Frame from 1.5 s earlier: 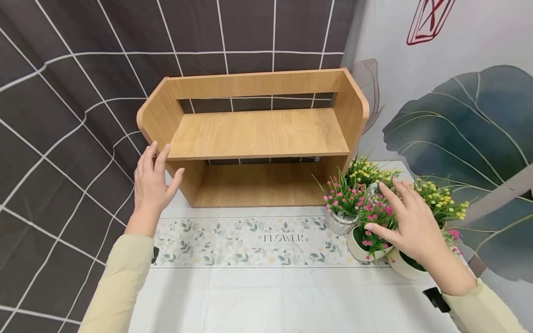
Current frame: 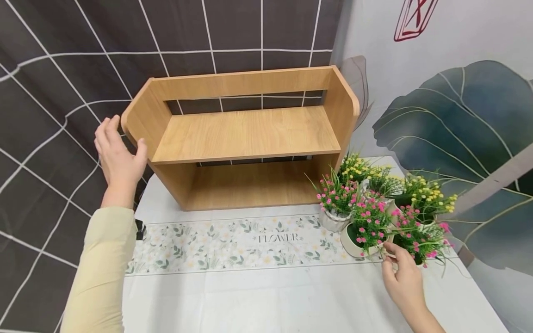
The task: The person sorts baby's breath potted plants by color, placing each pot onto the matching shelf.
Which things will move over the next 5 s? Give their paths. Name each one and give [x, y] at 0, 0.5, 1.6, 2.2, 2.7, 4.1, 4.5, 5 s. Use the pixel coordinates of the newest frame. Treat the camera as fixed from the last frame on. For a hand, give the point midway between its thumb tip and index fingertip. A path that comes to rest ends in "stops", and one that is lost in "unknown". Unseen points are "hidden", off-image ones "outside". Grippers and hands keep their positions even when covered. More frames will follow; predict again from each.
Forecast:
pink flowers in cream oval pot: [365, 236] [365, 236] [363, 234] [361, 236] [359, 238] [350, 241] stops
right hand: [392, 251] [387, 251] [372, 245] [374, 249] [372, 253] [364, 257] stops

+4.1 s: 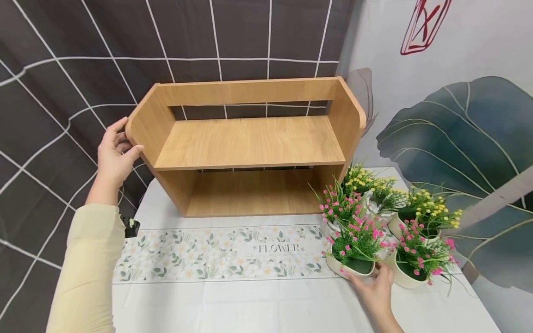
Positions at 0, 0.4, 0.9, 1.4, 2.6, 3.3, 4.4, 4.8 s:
pink flowers in cream oval pot: [353, 253] [352, 253] [351, 255] [347, 255] [338, 239] [326, 219] [320, 165] [310, 153]
right hand: [366, 270] [366, 266] [364, 269] [362, 268] [354, 247] [342, 229] [336, 174] [326, 163]

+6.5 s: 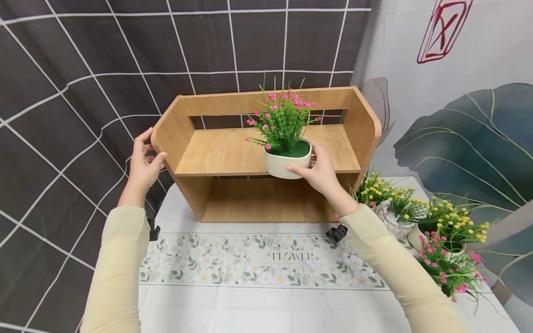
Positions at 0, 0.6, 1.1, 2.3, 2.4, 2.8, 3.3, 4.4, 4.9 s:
pink flowers in cream oval pot: [286, 145] [270, 142] [256, 141] [223, 138] [221, 138] [216, 137] stops
right hand: [298, 153] [284, 150] [271, 149] [239, 146] [237, 146] [231, 144] [228, 143] [234, 141] [251, 146]

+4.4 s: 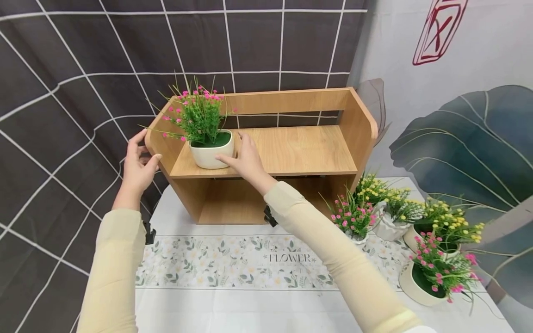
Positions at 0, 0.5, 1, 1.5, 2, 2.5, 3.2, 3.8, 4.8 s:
right hand: [230, 142] [247, 148] [264, 156] [285, 177] [303, 193] [326, 215] [359, 244] [369, 245] [366, 235]

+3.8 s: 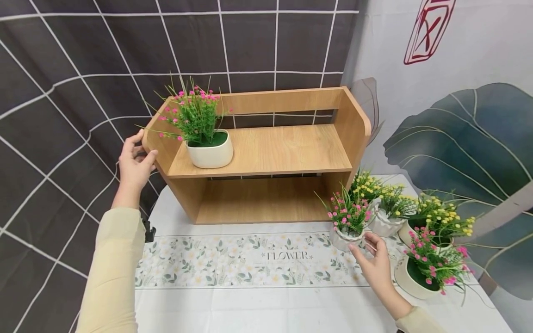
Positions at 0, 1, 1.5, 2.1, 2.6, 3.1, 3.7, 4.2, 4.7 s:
pink flowers in white ribbed round pot: [348, 226] [349, 225] [349, 225] [349, 227] [346, 234] [342, 238] [338, 244] [330, 247] [315, 250]
right hand: [364, 241] [362, 231] [360, 232] [357, 234] [353, 244] [350, 248] [347, 254] [340, 256] [326, 255]

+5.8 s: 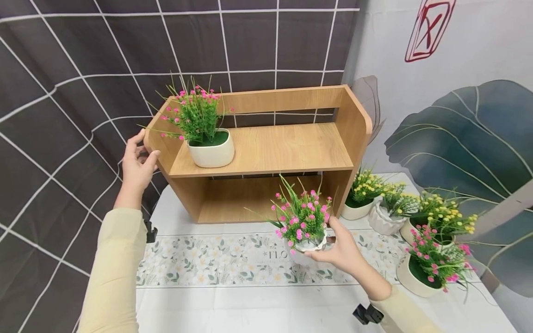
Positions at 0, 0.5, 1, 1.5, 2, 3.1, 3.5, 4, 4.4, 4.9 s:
pink flowers in white ribbed round pot: [304, 231] [298, 201] [291, 176] [287, 158] [287, 148] [274, 138] [269, 137] [262, 135] [256, 134] [253, 133]
right hand: [315, 237] [311, 214] [304, 186] [298, 163] [297, 152] [285, 141] [279, 138] [270, 137] [264, 136] [260, 136]

